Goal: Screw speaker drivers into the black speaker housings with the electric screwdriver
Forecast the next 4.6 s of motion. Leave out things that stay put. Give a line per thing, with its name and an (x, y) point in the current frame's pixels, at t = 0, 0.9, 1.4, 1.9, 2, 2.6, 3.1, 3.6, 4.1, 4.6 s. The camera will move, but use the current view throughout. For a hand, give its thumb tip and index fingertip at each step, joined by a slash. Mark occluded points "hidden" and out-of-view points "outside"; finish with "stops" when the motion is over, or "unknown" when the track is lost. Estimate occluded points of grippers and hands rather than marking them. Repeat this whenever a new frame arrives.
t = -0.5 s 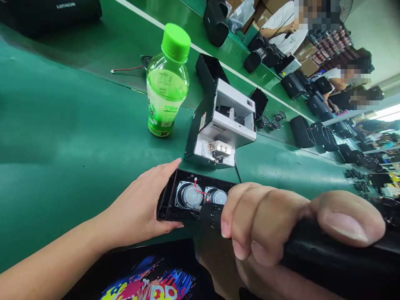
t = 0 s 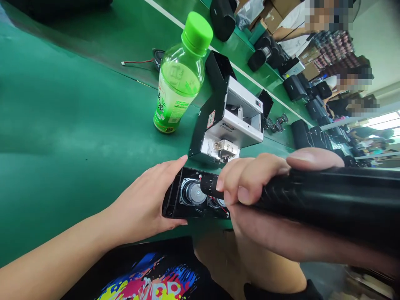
black electric screwdriver: (391, 201) outside hidden hidden hidden hidden (323, 175) (317, 175) (307, 168) hidden
black speaker housing: (199, 195) (210, 196) (222, 196) (222, 196) (214, 198) (208, 198) (203, 199) (202, 198) (203, 199) (207, 202)
left hand: (183, 220)/(187, 156) (186, 194)/(180, 204) (226, 109)/(222, 113) (181, 215)/(184, 156) (180, 216)/(179, 157) (185, 220)/(184, 161) (189, 226)/(186, 163) (192, 224)/(186, 161) (189, 223)/(188, 161) (182, 218)/(183, 162)

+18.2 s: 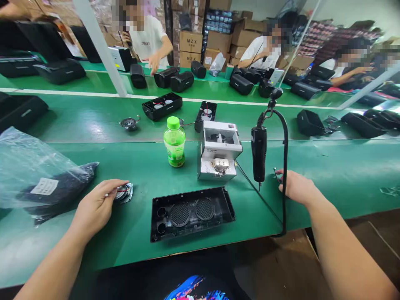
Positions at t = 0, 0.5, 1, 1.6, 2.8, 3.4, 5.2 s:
black electric screwdriver: (259, 152) (259, 152) (259, 152) (259, 152) (259, 152) (259, 152) (275, 149)
black speaker housing: (192, 213) (192, 213) (192, 213) (192, 213) (192, 213) (192, 213) (200, 209)
round speaker driver with red wire: (123, 193) (143, 200) (174, 211) (180, 214) (181, 215) (181, 213) (183, 205)
round speaker driver with red wire: (277, 177) (289, 185) (353, 186) (207, 206) (205, 210) (204, 209) (212, 205)
right hand: (271, 178)/(275, 173) (289, 173)/(294, 173) (337, 182)/(344, 170) (212, 213)/(201, 206) (209, 218)/(201, 207) (211, 211)/(201, 208) (268, 144)/(263, 146)

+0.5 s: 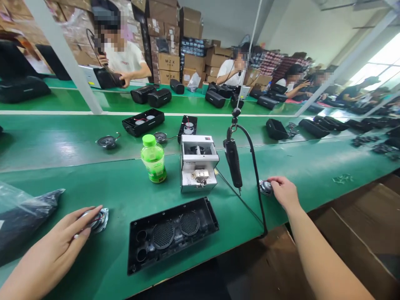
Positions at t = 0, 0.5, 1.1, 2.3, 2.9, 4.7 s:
black electric screwdriver: (233, 163) (233, 163) (233, 163) (233, 163) (233, 163) (246, 157)
black speaker housing: (173, 233) (173, 233) (173, 233) (173, 233) (173, 233) (183, 225)
round speaker driver with red wire: (121, 225) (155, 233) (163, 234) (164, 235) (164, 233) (166, 224)
round speaker driver with red wire: (266, 187) (309, 183) (190, 220) (189, 225) (189, 224) (195, 219)
right hand: (265, 176)/(269, 175) (297, 181)/(301, 170) (196, 228)/(184, 222) (194, 233)/(186, 223) (196, 225)/(186, 224) (239, 154)/(238, 155)

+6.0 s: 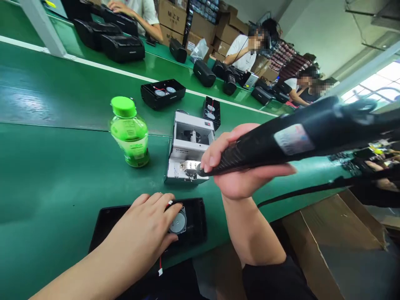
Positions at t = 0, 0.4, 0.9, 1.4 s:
black electric screwdriver: (269, 143) (246, 134) (268, 199) (252, 193)
left hand: (169, 230)/(180, 209) (168, 235)/(180, 213) (165, 232)/(176, 218) (165, 233)/(177, 219)
right hand: (342, 149)/(233, 141) (290, 127)/(221, 123) (311, 217)/(238, 183) (273, 204)/(220, 181)

